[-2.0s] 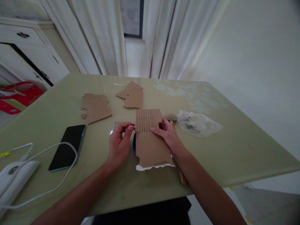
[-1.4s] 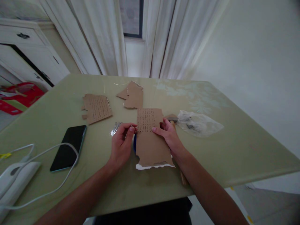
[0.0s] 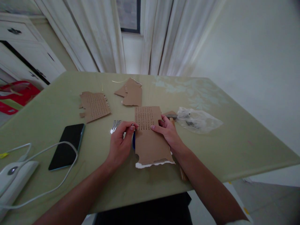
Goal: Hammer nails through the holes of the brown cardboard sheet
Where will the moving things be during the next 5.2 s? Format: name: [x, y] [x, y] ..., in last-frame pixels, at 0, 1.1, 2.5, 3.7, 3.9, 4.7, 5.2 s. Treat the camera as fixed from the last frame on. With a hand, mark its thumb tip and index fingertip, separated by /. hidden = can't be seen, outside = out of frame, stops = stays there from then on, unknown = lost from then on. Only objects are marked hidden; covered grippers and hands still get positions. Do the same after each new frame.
wooden-handled hammer: [172, 122] [174, 134] [160, 124] [156, 122] [152, 128] [158, 120] [152, 129]
left hand: [132, 126]/[136, 128] [134, 125]/[137, 129] [138, 126]/[141, 130] [137, 126]/[143, 129] [140, 129]/[142, 128] [143, 134]/[146, 127] [143, 134]/[145, 125]
right hand: [151, 126]/[155, 117] [172, 119]/[177, 119] [165, 130]/[176, 136] [158, 128]/[166, 136] [156, 131]/[165, 139] [161, 127]/[170, 135] [157, 133]/[165, 140]

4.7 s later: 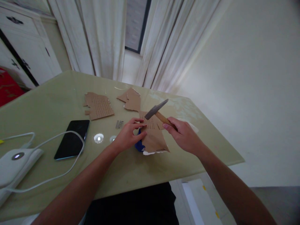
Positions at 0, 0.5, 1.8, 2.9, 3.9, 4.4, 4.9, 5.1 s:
wooden-handled hammer: [164, 119] [158, 126] [184, 112] [185, 112] [183, 112] [183, 111] [181, 112] [179, 112]
small steel nail: hidden hidden hidden [130, 132] [142, 128] stops
left hand: [146, 132]/[147, 127] [146, 132]/[147, 125] [118, 126]/[116, 126] [129, 129]/[128, 132] [141, 125]/[139, 126] [141, 125]/[140, 126] [141, 126]/[142, 127] [142, 127]/[142, 127]
right hand: [163, 125]/[169, 131] [159, 130]/[164, 136] [180, 115]/[176, 117] [181, 114]/[177, 117] [180, 114]/[176, 117] [179, 114]/[176, 117] [178, 115]/[174, 118] [176, 115]/[172, 119]

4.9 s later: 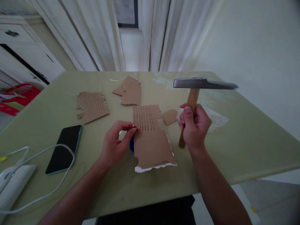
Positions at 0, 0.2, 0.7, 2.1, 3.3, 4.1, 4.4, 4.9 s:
wooden-handled hammer: [192, 100] [188, 101] [160, 122] [163, 121] [154, 120] [154, 124] [152, 126] [155, 125]
left hand: [133, 128]/[135, 129] [135, 128]/[135, 128] [136, 128]/[139, 128] [137, 130]/[138, 125] [144, 137]/[141, 121] stops
right hand: [186, 106]/[181, 110] [181, 108]/[178, 113] [160, 129]/[169, 138] [164, 128]/[172, 138] [155, 127]/[164, 137] [156, 129]/[163, 135] [154, 130]/[162, 137] [155, 132]/[162, 139]

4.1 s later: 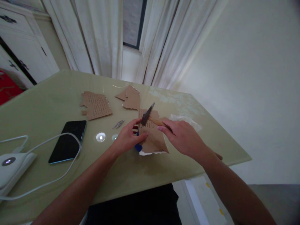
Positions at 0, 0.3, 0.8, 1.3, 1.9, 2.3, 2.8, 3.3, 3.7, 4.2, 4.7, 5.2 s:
wooden-handled hammer: [158, 122] [156, 124] [157, 124] [187, 103] [194, 111] stops
small steel nail: hidden hidden hidden hidden hidden hidden hidden [122, 110] [135, 119] [142, 123] stops
left hand: [148, 133]/[144, 122] [148, 133]/[144, 123] [148, 134]/[144, 122] [122, 117]/[120, 118] [118, 125]/[114, 128] [122, 115]/[118, 114] [128, 144]/[132, 140] [123, 111]/[123, 111] [134, 115]/[130, 115] [142, 123]/[141, 123] stops
right hand: [160, 126]/[163, 131] [159, 127]/[163, 133] [157, 129]/[161, 135] [183, 106]/[179, 112] [190, 112]/[184, 117] stops

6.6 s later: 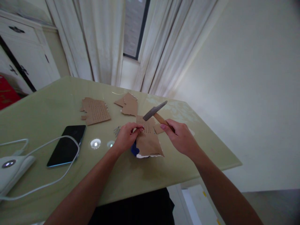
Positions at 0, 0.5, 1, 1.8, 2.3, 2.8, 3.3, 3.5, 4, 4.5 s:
wooden-handled hammer: [161, 121] [155, 128] [155, 128] [159, 126] [182, 115] [185, 117] stops
small steel nail: hidden hidden hidden hidden hidden [119, 131] [125, 124] [133, 125] [140, 131] [140, 131]
left hand: [141, 129]/[143, 129] [142, 130]/[143, 131] [143, 135]/[143, 131] [143, 136]/[143, 127] [121, 129]/[119, 131] [119, 132]/[118, 135] [124, 125]/[123, 126] [132, 124]/[131, 124] [139, 131]/[137, 131] [139, 133]/[138, 132]
right hand: [160, 126]/[167, 134] [157, 131]/[162, 139] [156, 133]/[162, 140] [158, 129]/[163, 137] [177, 116]/[173, 120] [180, 119]/[176, 123] stops

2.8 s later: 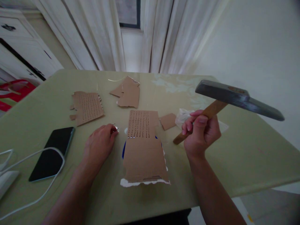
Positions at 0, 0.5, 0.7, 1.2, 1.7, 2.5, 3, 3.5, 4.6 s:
wooden-handled hammer: [213, 109] [211, 109] [211, 109] [211, 109] [211, 109] [161, 131] [163, 125] [166, 124] [169, 117]
small steel nail: [116, 129] [118, 122] [124, 124] [135, 133] [135, 132] [139, 132] [140, 132] [140, 132] hidden
left hand: [115, 131]/[115, 133] [116, 124]/[117, 125] [121, 124]/[121, 123] [132, 134]/[132, 132] [133, 135]/[133, 134] [136, 135]/[139, 132] [139, 134]/[141, 133] [138, 135]/[141, 134] [140, 137]/[137, 123]
right hand: [202, 114]/[193, 119] [200, 114]/[192, 119] [200, 114]/[191, 119] [200, 114]/[191, 119] [200, 114]/[191, 119] [161, 137]/[171, 147] [163, 135]/[175, 148] [163, 135]/[172, 146] [166, 125]/[172, 135]

